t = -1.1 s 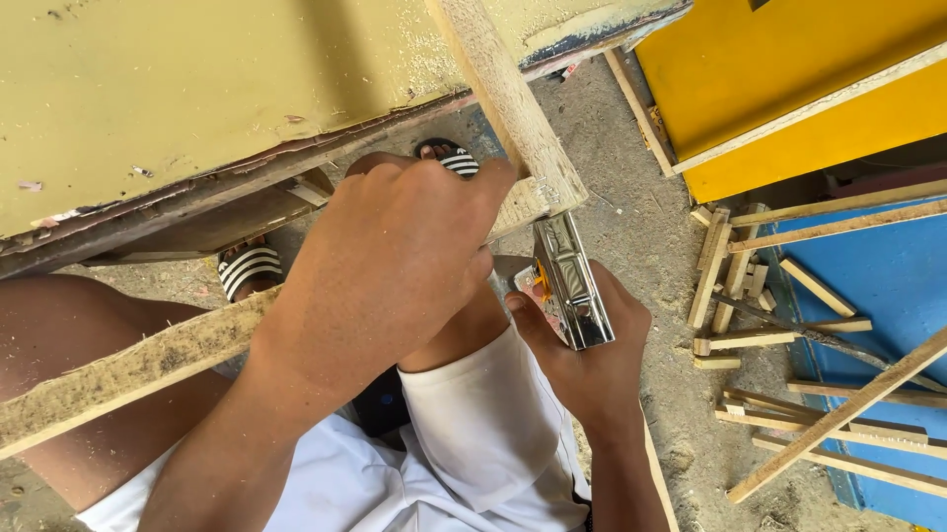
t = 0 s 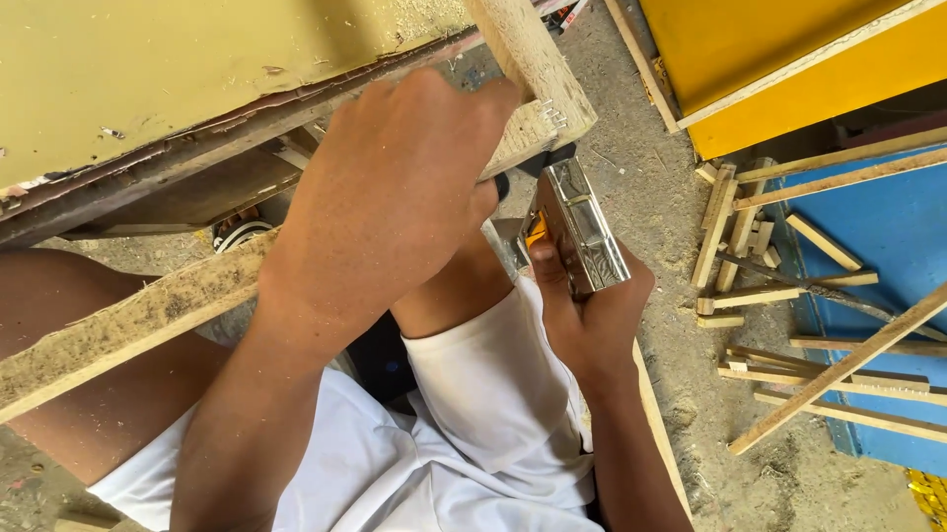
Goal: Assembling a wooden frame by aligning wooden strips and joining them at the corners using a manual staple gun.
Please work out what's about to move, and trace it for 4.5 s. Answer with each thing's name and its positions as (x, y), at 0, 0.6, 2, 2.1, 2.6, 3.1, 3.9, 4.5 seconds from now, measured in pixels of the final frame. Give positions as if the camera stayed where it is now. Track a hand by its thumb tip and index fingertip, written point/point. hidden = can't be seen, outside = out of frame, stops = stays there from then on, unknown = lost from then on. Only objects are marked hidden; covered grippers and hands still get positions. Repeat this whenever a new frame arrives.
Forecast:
chrome staple gun: (580, 228) (572, 213) (576, 201) (577, 200) (572, 243) (545, 267) (543, 263) outside
wooden strip frame: (550, 115) (556, 117) (558, 106) (558, 104) (548, 111) (528, 139) (516, 146) (488, 121)
left hand: (470, 180)/(479, 122) (463, 175)/(462, 150) (474, 169)/(488, 97) (473, 168)/(466, 127) (468, 184)/(446, 142) (491, 185)/(449, 177) (472, 194)/(453, 177) (476, 150)/(464, 140)
right hand: (539, 246)/(543, 264) (522, 212)/(535, 197) (539, 205)/(546, 194) (540, 203)/(545, 205) (547, 258)/(560, 277) (532, 286)/(564, 315) (528, 283)/(552, 311) outside

